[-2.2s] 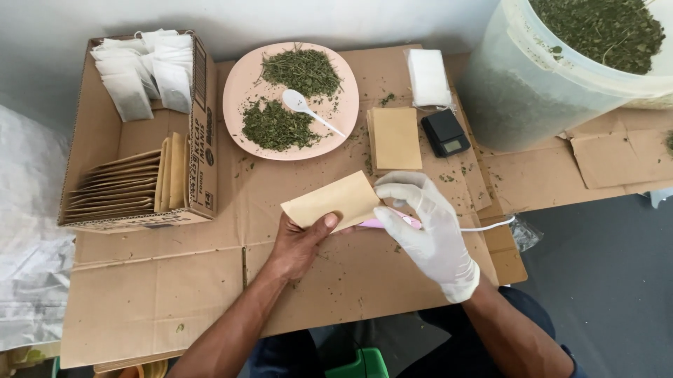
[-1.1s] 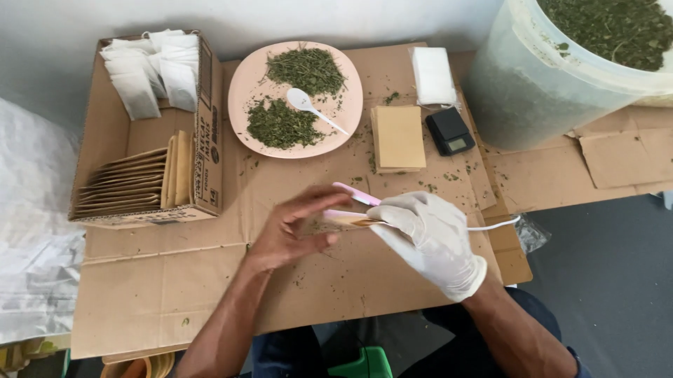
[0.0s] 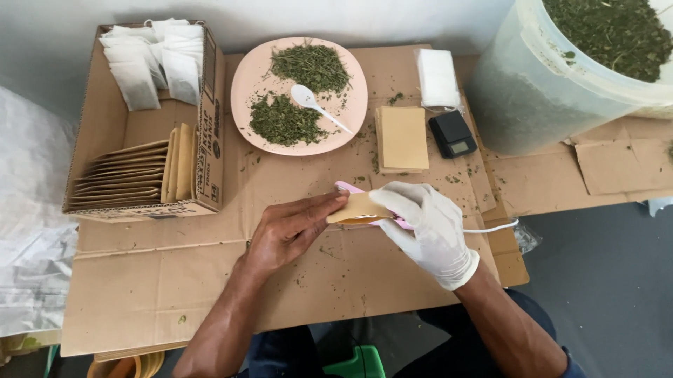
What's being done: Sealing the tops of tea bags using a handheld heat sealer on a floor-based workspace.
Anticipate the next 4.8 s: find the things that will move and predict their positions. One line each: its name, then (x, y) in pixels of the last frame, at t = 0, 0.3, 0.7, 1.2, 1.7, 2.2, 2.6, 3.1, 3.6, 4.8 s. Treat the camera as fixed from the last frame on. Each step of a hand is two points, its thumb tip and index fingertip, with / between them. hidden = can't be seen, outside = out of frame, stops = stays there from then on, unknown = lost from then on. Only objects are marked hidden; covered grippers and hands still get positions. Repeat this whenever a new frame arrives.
brown kraft paper pouch: (357, 209) (354, 207) (349, 203) (348, 204) (344, 202) (348, 205) (349, 223) (350, 240) (351, 258) (347, 251)
left hand: (329, 221)/(344, 203) (327, 220)/(342, 202) (328, 217)/(344, 203) (334, 219)/(348, 207) (328, 215)/(344, 205) (329, 217)/(342, 206) (342, 220)/(348, 210) (344, 215)/(344, 207) (343, 224)/(347, 213) (333, 216)/(341, 208)
right hand: (379, 213)/(372, 198) (378, 218)/(368, 211) (370, 218)/(359, 212) (372, 222)/(365, 212) (376, 218)/(368, 216) (373, 213)/(367, 188) (364, 222)/(365, 216) (365, 218)/(367, 211) (368, 232)/(349, 210) (362, 223)/(358, 208)

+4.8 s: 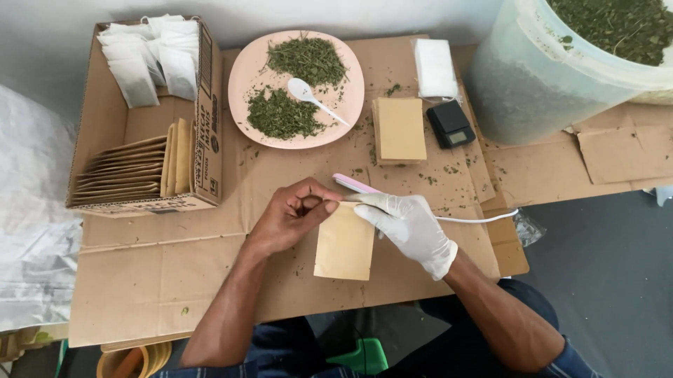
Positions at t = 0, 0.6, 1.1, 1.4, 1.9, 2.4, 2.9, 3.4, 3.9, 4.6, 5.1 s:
brown kraft paper pouch: (346, 240) (340, 236) (346, 233) (337, 239) (335, 198) (305, 183) (334, 203) (338, 205) stops
left hand: (331, 206)/(339, 198) (326, 200)/(329, 188) (335, 206)/(345, 189) (333, 202)/(337, 201) (321, 211)/(326, 181) (300, 194)/(296, 177) (328, 214)/(327, 200) (334, 215)/(334, 201) (334, 213)/(336, 197) (313, 195)/(332, 190) (312, 193)/(331, 188)
right hand: (360, 213)/(356, 197) (359, 207)/(353, 200) (363, 210)/(362, 189) (355, 214)/(348, 211) (378, 174)/(368, 161) (365, 215)/(370, 181) (366, 220)/(370, 175) (367, 209)/(369, 175) (371, 203)/(371, 176) (373, 199)/(372, 172) (376, 196)/(371, 169)

